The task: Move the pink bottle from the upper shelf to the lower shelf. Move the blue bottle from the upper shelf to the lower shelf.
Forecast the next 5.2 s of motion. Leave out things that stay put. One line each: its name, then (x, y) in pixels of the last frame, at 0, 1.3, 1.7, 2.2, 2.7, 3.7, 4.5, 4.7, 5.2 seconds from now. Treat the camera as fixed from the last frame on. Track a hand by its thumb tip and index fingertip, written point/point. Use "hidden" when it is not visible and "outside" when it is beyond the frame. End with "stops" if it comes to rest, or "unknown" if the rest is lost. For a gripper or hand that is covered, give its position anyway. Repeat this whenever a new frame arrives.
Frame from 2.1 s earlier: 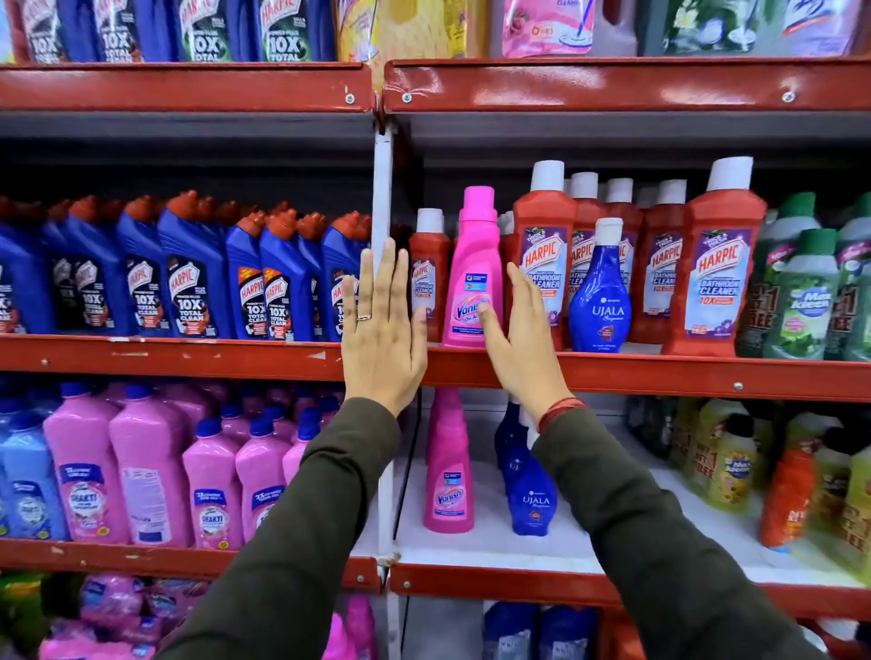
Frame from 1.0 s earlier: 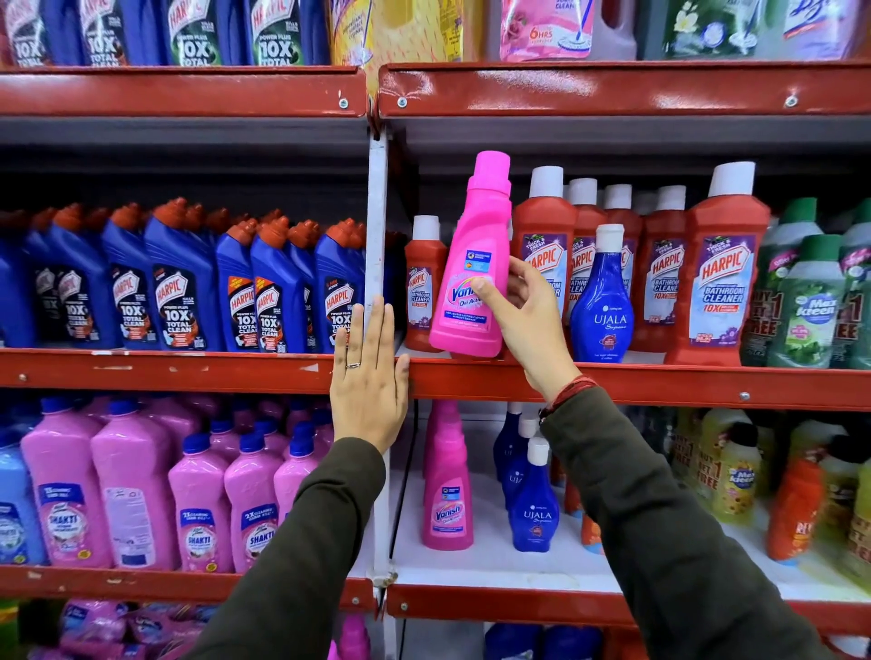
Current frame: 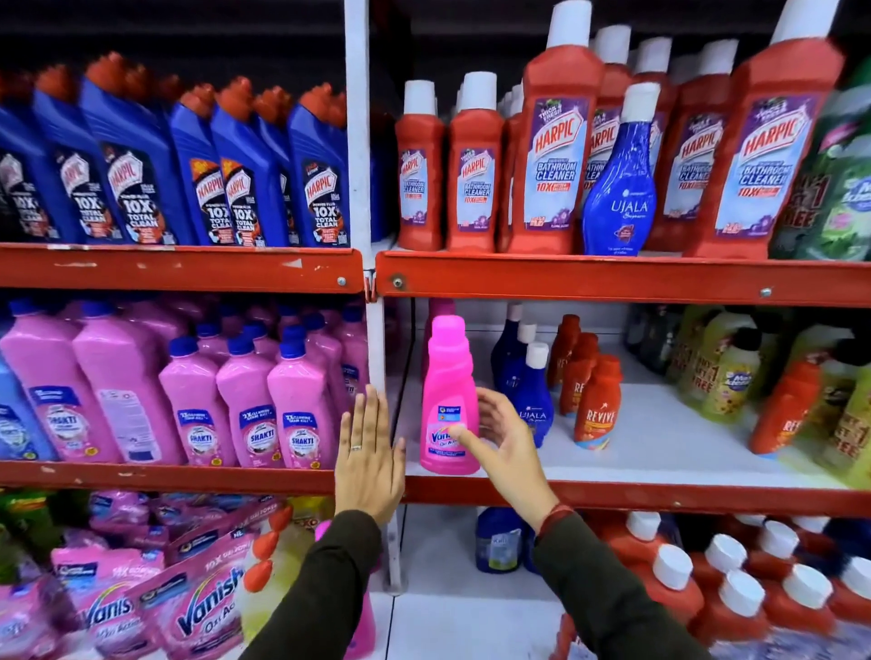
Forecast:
blue Ujala bottle: (622, 180) (622, 180) (622, 180) (622, 180) (638, 177) (581, 343) (543, 424) (545, 425) (554, 420)
left hand: (392, 435)/(369, 389) (418, 432)/(388, 391) (503, 345)/(485, 292) (540, 254)/(519, 197) (540, 255)/(519, 200) (486, 367)/(468, 316) (476, 449)/(454, 407) (476, 448)/(454, 408) (518, 461)/(501, 413)
right hand: (451, 430)/(467, 393) (498, 421)/(516, 381) (559, 367)/(585, 325) (655, 203)/(681, 166) (645, 198)/(642, 178) (590, 357)/(586, 325) (551, 441)/(551, 412) (553, 441)/(552, 411) (569, 442)/(577, 403)

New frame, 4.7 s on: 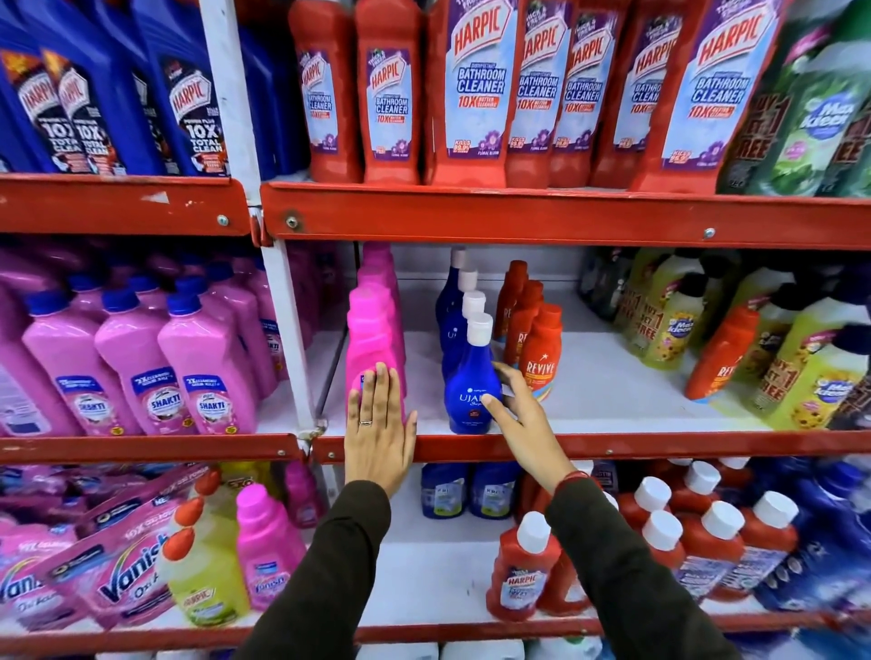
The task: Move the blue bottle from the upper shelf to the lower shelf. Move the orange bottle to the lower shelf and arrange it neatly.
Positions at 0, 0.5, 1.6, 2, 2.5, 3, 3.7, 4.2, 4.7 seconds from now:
orange Revive bottle: (721, 352) (721, 352) (726, 356) (645, 365) (567, 384) (564, 385) (566, 381) (558, 377) (554, 381)
left hand: (406, 406)/(378, 365) (449, 417)/(428, 369) (501, 403)/(488, 359) (486, 405)/(471, 360) (501, 405)/(488, 360) (521, 414)/(501, 361) (577, 388)/(541, 374) (553, 373)/(539, 377) (558, 373)/(528, 366)
right hand: (485, 396)/(487, 365) (501, 396)/(513, 356) (720, 345)/(735, 334) (638, 353)/(657, 339) (555, 367)/(581, 352) (578, 368)/(595, 350) (600, 379)/(562, 372) (601, 382)/(566, 374) (602, 387)/(586, 372)

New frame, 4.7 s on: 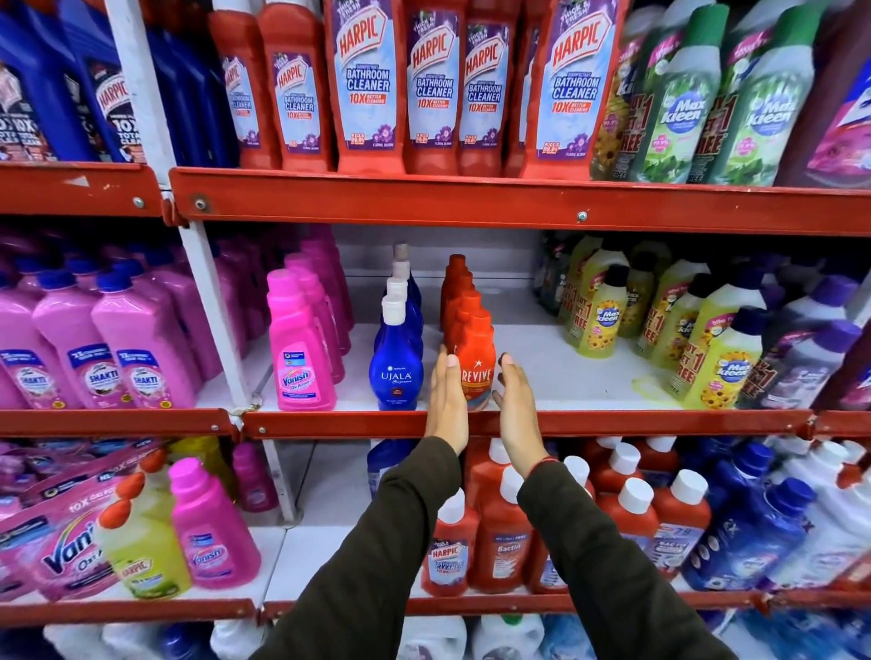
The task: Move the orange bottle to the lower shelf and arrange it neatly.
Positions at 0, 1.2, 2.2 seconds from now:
left hand: (457, 345)/(449, 345) (360, 344)/(387, 357) (263, 346)/(305, 356)
right hand: (506, 361)/(500, 350) (411, 365)/(401, 360) (325, 367)/(314, 367)

